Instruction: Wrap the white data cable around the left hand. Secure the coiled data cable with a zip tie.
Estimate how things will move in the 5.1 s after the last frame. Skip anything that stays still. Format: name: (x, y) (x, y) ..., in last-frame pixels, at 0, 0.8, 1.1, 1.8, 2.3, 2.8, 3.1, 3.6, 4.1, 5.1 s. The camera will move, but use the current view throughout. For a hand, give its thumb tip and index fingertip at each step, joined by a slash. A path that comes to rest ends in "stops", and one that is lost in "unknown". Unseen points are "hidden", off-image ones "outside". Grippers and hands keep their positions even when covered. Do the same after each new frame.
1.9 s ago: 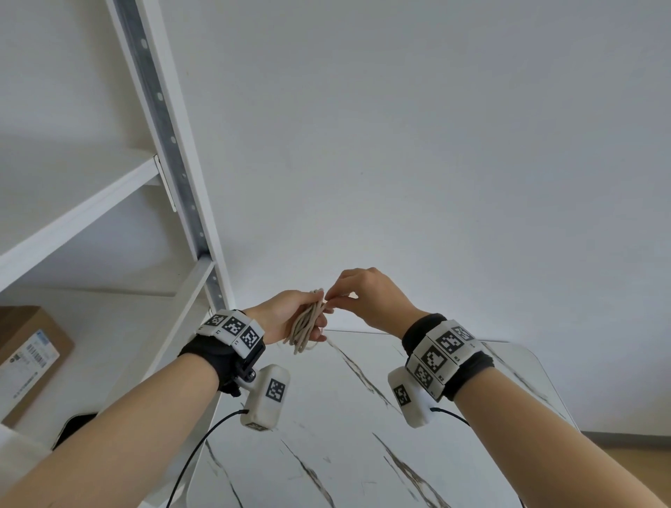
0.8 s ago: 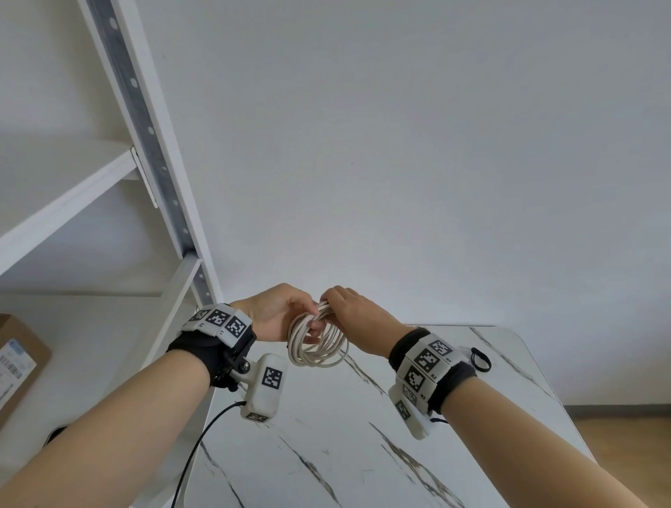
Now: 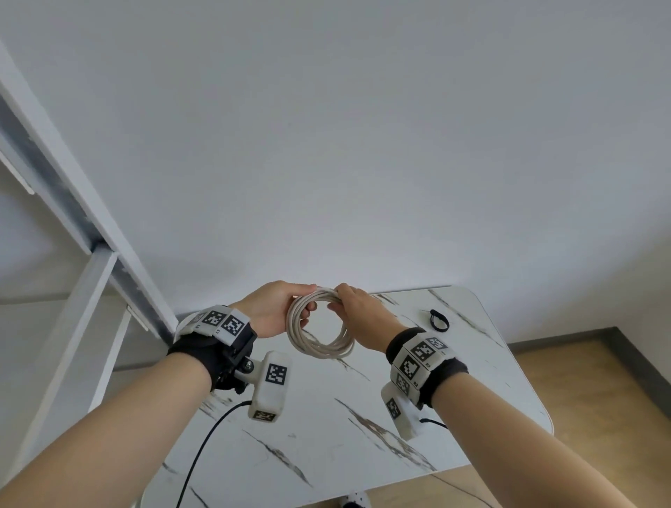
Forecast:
coiled white data cable: (320, 325) (392, 323) (395, 322) (387, 322) (355, 318) (325, 319) (316, 316) (308, 316) (304, 318) (291, 319)
black cable tie strap: (438, 320) (443, 312) (444, 310) (429, 294) (382, 266) (334, 271) (323, 270) (321, 275) (314, 300) (303, 301)
left hand: (318, 287)/(324, 299) (389, 296)/(397, 299) (391, 300)/(397, 301) (378, 299)/(387, 298) (350, 289)/(360, 288) (323, 278)/(331, 289) (314, 274)/(321, 287) (305, 280)/(312, 290) (297, 274)/(309, 290) (293, 279)/(294, 286)
right hand: (331, 303)/(339, 306) (417, 316)/(423, 304) (444, 310)/(444, 311) (430, 298)/(426, 298) (383, 276)/(367, 274) (346, 276)/(322, 279) (330, 276)/(313, 280) (322, 270)/(319, 282) (313, 292)/(309, 304) (313, 294)/(317, 303)

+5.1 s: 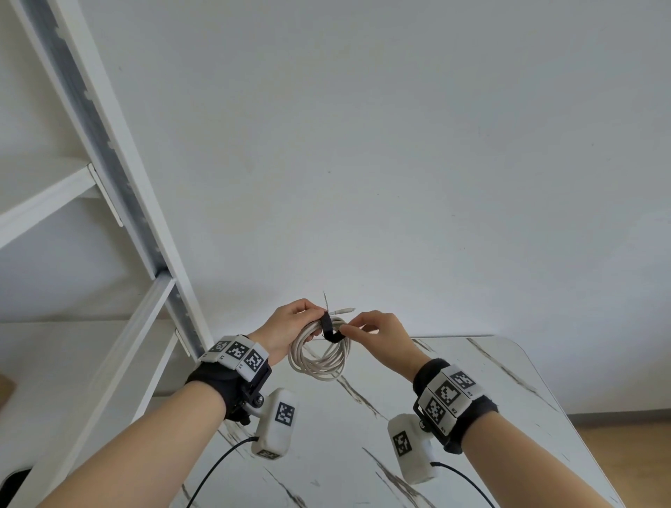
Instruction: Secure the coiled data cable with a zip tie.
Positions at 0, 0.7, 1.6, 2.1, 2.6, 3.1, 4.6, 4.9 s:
coiled white data cable: (319, 350) (330, 365) (336, 370) (340, 381) (343, 380) (341, 385) (335, 382) (335, 382)
black cable tie strap: (330, 329) (339, 336) (349, 341) (353, 358) (353, 355) (354, 366) (346, 354) (345, 354)
left hand: (323, 311)/(324, 317) (339, 322)/(340, 329) (349, 330)/(345, 333) (352, 349)/(347, 347) (351, 351)/(348, 349) (351, 360)/(349, 358) (342, 356)/(342, 354) (344, 357)/(343, 354)
right hand: (341, 326)/(345, 335) (328, 350)/(339, 317) (346, 360)/(338, 334) (357, 351)/(339, 342) (357, 343)/(356, 342) (365, 357)/(345, 342) (354, 339)/(348, 341) (351, 347)/(346, 343)

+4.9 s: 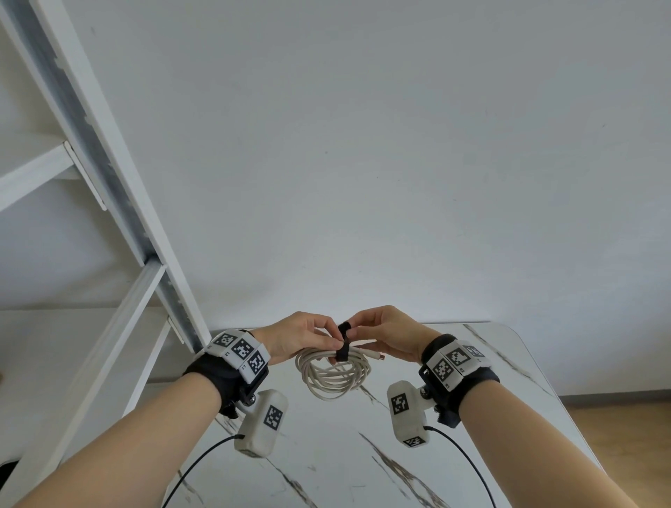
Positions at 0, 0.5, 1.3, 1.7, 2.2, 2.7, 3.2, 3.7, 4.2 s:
coiled white data cable: (332, 371) (339, 367) (330, 374) (329, 379) (313, 371) (308, 341) (321, 339) (321, 342) (325, 353)
black cable tie strap: (343, 342) (350, 340) (344, 341) (346, 337) (332, 328) (316, 314) (326, 309) (328, 313) (338, 321)
left hand: (342, 346)/(341, 343) (343, 344)/(344, 341) (338, 344)/(335, 342) (336, 348)/(333, 342) (325, 340)/(321, 343) (306, 311)/(304, 313) (315, 303)/(317, 307) (316, 307)/(324, 308) (330, 316)/(328, 320)
right hand: (349, 335)/(344, 331) (357, 327)/(356, 325) (360, 320)/(350, 314) (353, 310)/(353, 309) (339, 306)/(336, 306) (323, 324)/(320, 322) (329, 325)/(321, 321) (331, 317)/(335, 304) (336, 322)/(335, 301)

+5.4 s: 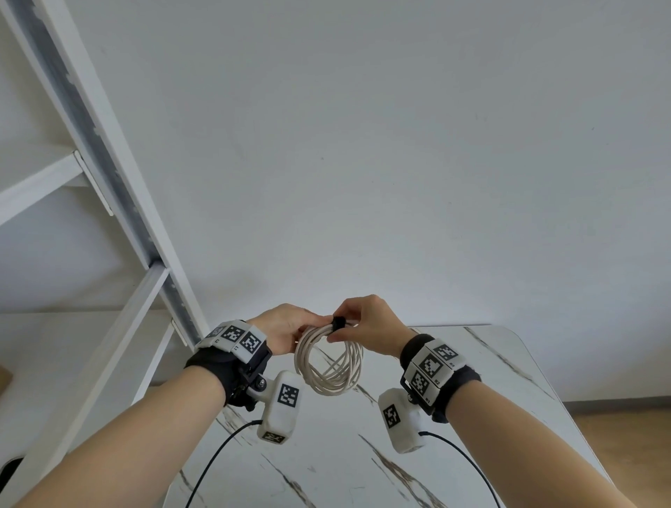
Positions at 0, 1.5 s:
coiled white data cable: (329, 358) (330, 392)
black cable tie strap: (339, 323) (333, 367)
left hand: (334, 322)/(326, 330) (314, 379)/(317, 376)
right hand: (326, 340)/(333, 327) (348, 394)/(345, 372)

